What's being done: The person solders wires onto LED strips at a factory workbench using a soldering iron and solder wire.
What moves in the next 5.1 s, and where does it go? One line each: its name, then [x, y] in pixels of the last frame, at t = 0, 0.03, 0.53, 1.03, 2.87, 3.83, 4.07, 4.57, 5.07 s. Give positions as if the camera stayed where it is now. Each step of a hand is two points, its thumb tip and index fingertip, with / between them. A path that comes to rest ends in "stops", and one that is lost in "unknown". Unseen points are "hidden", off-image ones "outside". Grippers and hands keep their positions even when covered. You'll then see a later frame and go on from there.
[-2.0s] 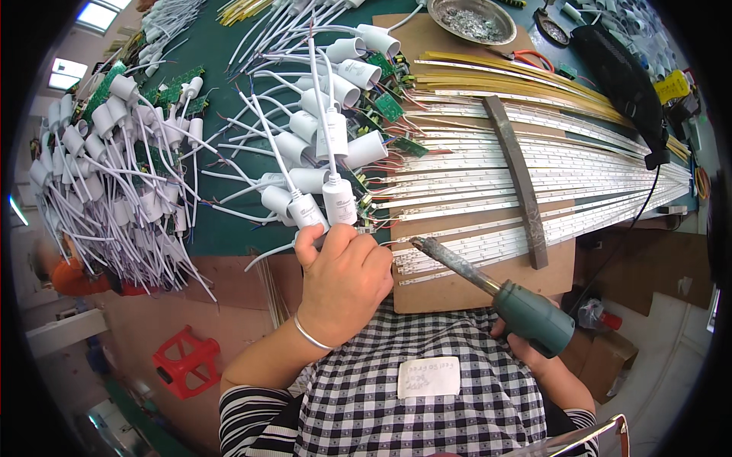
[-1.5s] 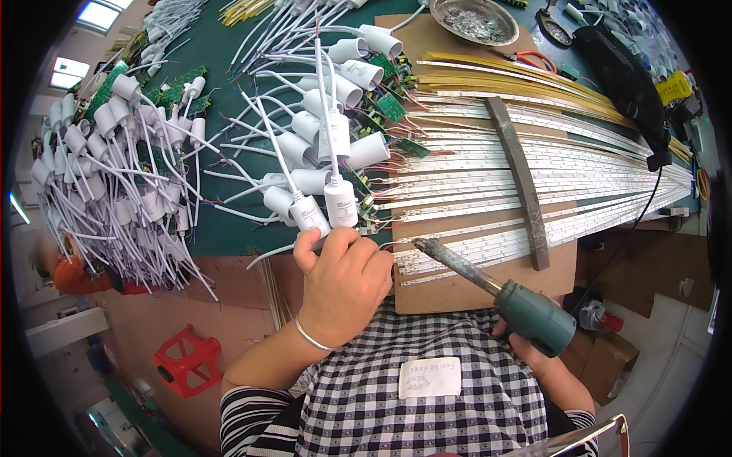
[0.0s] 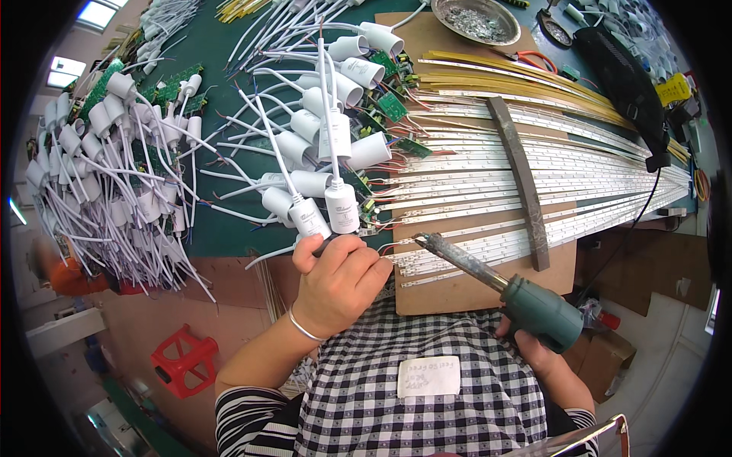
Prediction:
green soldering gun: [530, 306] [529, 306] [532, 304] [556, 291] [596, 265] [591, 283] [588, 283] [557, 284] [553, 291]
white end cap with cable and driver board: [309, 219] [309, 219] [308, 219] [298, 275] stops
white end cap with cable and driver board: [342, 208] [342, 208] [341, 207] [339, 262] stops
white end cap with cable and driver board: hidden hidden hidden hidden outside [346, 44] [322, 116] [283, 309] hidden
left hand: [374, 271]/[384, 264] [374, 271]/[384, 264] [374, 272]/[382, 264] [325, 191]/[344, 178] [323, 4]/outside [356, 43]/[346, 30] [355, 42]/[346, 38] [349, 338]/[356, 332] [402, 297]/[407, 296]
right hand: [510, 329]/[504, 300] [510, 331]/[504, 296] [515, 331]/[505, 292] [538, 323]/[530, 286] [585, 293]/[571, 263] [574, 313]/[559, 278] [571, 312]/[559, 276] [546, 319]/[538, 280] [536, 328]/[531, 284]

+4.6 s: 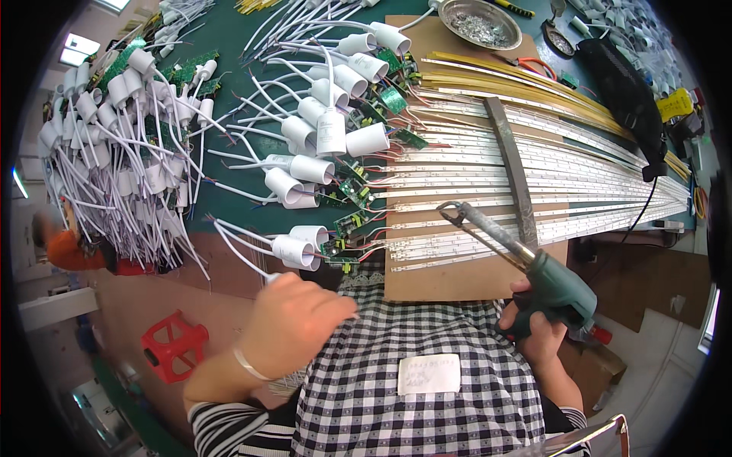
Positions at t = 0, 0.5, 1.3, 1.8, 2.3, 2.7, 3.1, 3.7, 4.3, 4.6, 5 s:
green soldering gun: [549, 283] [544, 290] [527, 324] [517, 331] [510, 335] [524, 332] [525, 329] [526, 331] [523, 335] [520, 336] [538, 314]
white LED strip: [480, 255] [486, 253] [502, 266] stops
left hand: [339, 316]/[347, 311] [395, 283]/[399, 282] [387, 295]/[389, 294] [386, 294]/[387, 294] [385, 293]/[385, 294] [386, 293]/[385, 295] [385, 293]/[386, 295] [385, 304]/[382, 295] [392, 295]/[389, 295] stops
right hand: [536, 317]/[530, 278] [526, 324]/[523, 282] [513, 353]/[505, 316] [506, 352]/[501, 335] [500, 350]/[494, 341] [505, 351]/[502, 334] [506, 351]/[504, 324] [510, 351]/[503, 331] [507, 356]/[504, 339] [507, 353]/[505, 340] [515, 342]/[505, 316]

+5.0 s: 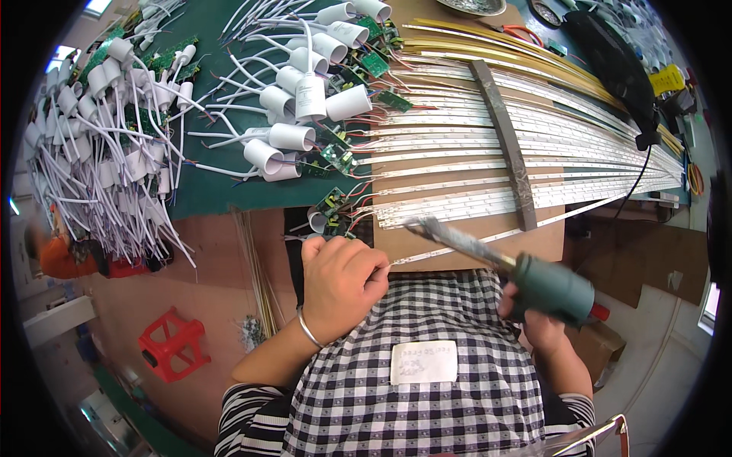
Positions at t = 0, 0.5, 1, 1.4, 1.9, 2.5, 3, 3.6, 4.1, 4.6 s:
green soldering gun: [538, 283] [495, 211] [521, 307] [517, 310] [544, 268] [516, 231] [513, 231] [528, 227] [533, 223] [516, 233]
white LED strip: [501, 234] [439, 252] [499, 235] [499, 235] [499, 235] [435, 253] [434, 253] [436, 252] [438, 254] [429, 256]
left hand: [380, 268]/[379, 269] [382, 269]/[379, 270] [382, 266]/[380, 267] [382, 265]/[382, 267] [381, 266]/[382, 268] [380, 267]/[381, 266] [377, 270]/[381, 262] [387, 259]/[383, 251] [390, 256]/[384, 252] [381, 274]/[378, 266]
right hand: [515, 315]/[502, 287] [498, 252]/[464, 219] [514, 326]/[506, 304] [504, 334]/[503, 299] [521, 307]/[507, 260] [506, 277]/[484, 214] [503, 279]/[478, 218] [509, 273]/[496, 208] [514, 271]/[505, 207] [499, 279]/[479, 218]

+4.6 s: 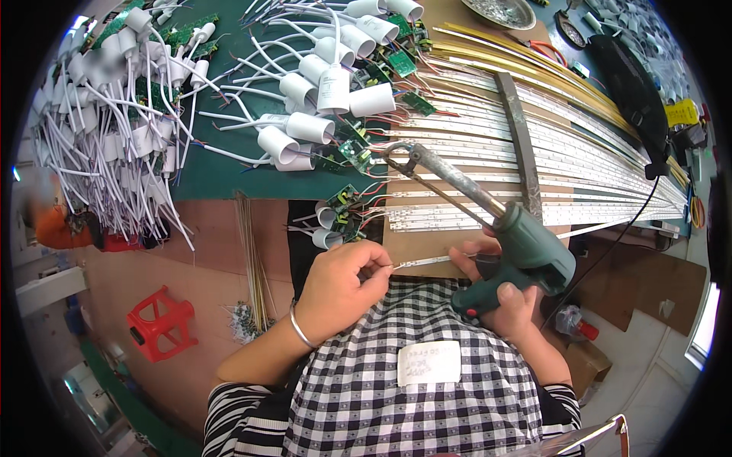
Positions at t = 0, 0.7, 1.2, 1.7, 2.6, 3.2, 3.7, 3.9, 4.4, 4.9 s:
green soldering gun: [523, 244] [517, 243] [543, 308] [515, 318] [561, 287] [556, 285] [556, 283] [562, 278] [597, 266] [597, 266]
white LED strip: [440, 259] [436, 259] [501, 252] stops
left hand: [386, 272]/[385, 264] [386, 270]/[383, 269] [386, 270]/[383, 268] [383, 269]/[382, 267] [383, 270]/[383, 267] [383, 270]/[383, 268] [384, 268]/[383, 266] [384, 267]/[384, 266] outside outside
right hand: [504, 287]/[487, 226] [499, 288]/[480, 227] [522, 330]/[509, 300] [501, 336]/[498, 317] [544, 318]/[525, 277] [538, 318]/[519, 276] [539, 314]/[519, 274] [551, 306]/[530, 268] [580, 292]/[574, 254] [580, 287]/[571, 255]

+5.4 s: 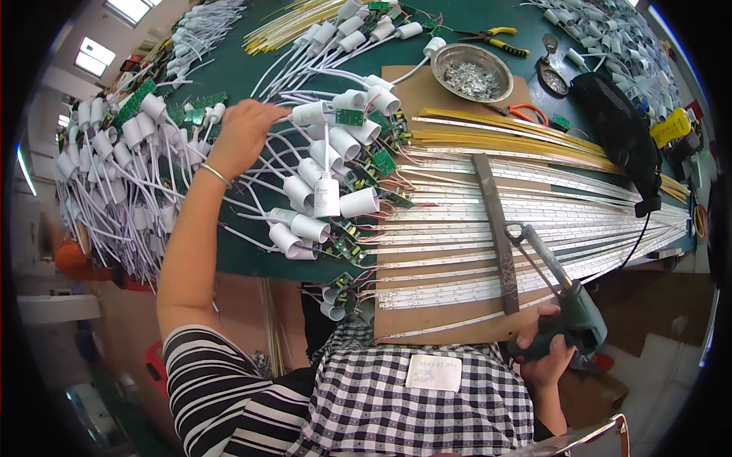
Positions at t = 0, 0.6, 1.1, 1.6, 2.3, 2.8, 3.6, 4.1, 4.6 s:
green soldering gun: [574, 313] [573, 322] [555, 318] [520, 304] [460, 294] [490, 290] [499, 290] [497, 289] [510, 297]
white end cap with cable and driver board: [311, 114] [285, 187] [261, 281] [302, 262] [335, 285] [310, 274] stops
white end cap with cable and driver board: [326, 197] [326, 197] [284, 242] hidden hidden hidden [313, 283] [326, 285] [311, 286]
white LED strip: [489, 319] [489, 319] [489, 319] [454, 316] [540, 296] [417, 323] [418, 327] [418, 327] [441, 322]
left hand: [262, 123]/[285, 103] [371, 114]/[373, 104] [354, 284]/[362, 276] [284, 251]/[294, 238] [401, 335]/[408, 333] [250, 224]/[251, 222] [377, 333]/[380, 328] [378, 333]/[387, 330] [369, 330]/[371, 326]
right hand: [556, 339]/[551, 307] [554, 352]/[541, 316] [534, 351]/[512, 320] [466, 337]/[468, 313] [416, 336]/[415, 321] [439, 325]/[440, 309] [446, 328]/[471, 266] [445, 328]/[472, 264] [462, 331]/[488, 270]

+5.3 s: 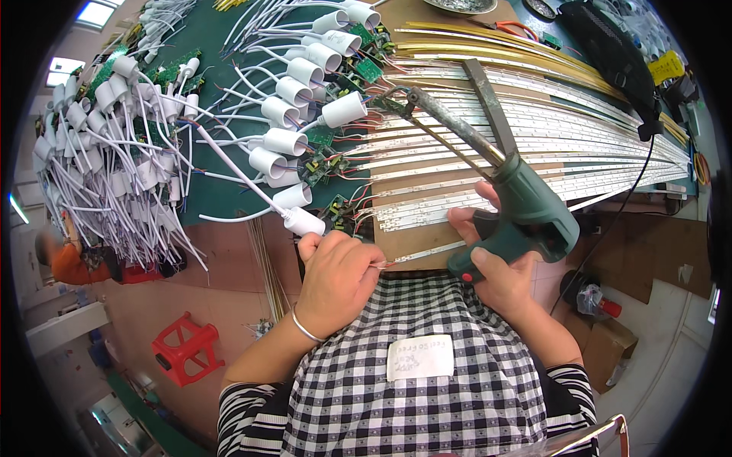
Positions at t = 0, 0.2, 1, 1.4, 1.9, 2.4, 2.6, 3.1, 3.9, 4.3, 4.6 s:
green soldering gun: [524, 206] [523, 205] [522, 307] [517, 301] [540, 237] [551, 213] [531, 207] [519, 226] [536, 279] [517, 298] [513, 296]
white end cap with cable and driver board: [303, 223] [306, 219] [304, 217] [305, 215] [298, 222] [305, 217] [303, 223] [279, 210] [288, 214] stops
white LED strip: [448, 247] [448, 247] [492, 236] stops
left hand: [376, 267]/[377, 262] [379, 265]/[380, 260] [378, 266]/[384, 263] [376, 268]/[385, 259] [376, 270]/[379, 265] [382, 267]/[386, 262] [380, 270]/[383, 267] [371, 254]/[370, 237] [368, 248]/[378, 238] [366, 244]/[378, 234] [368, 240]/[380, 233]
right hand: [474, 252]/[495, 183] [474, 253]/[496, 182] [510, 328]/[505, 309] [507, 324]/[502, 303] [511, 276]/[512, 220] [518, 259]/[513, 190] [500, 258]/[495, 180] [488, 274]/[487, 185] [512, 305]/[510, 245] [498, 318]/[492, 299] [496, 314]/[491, 295]

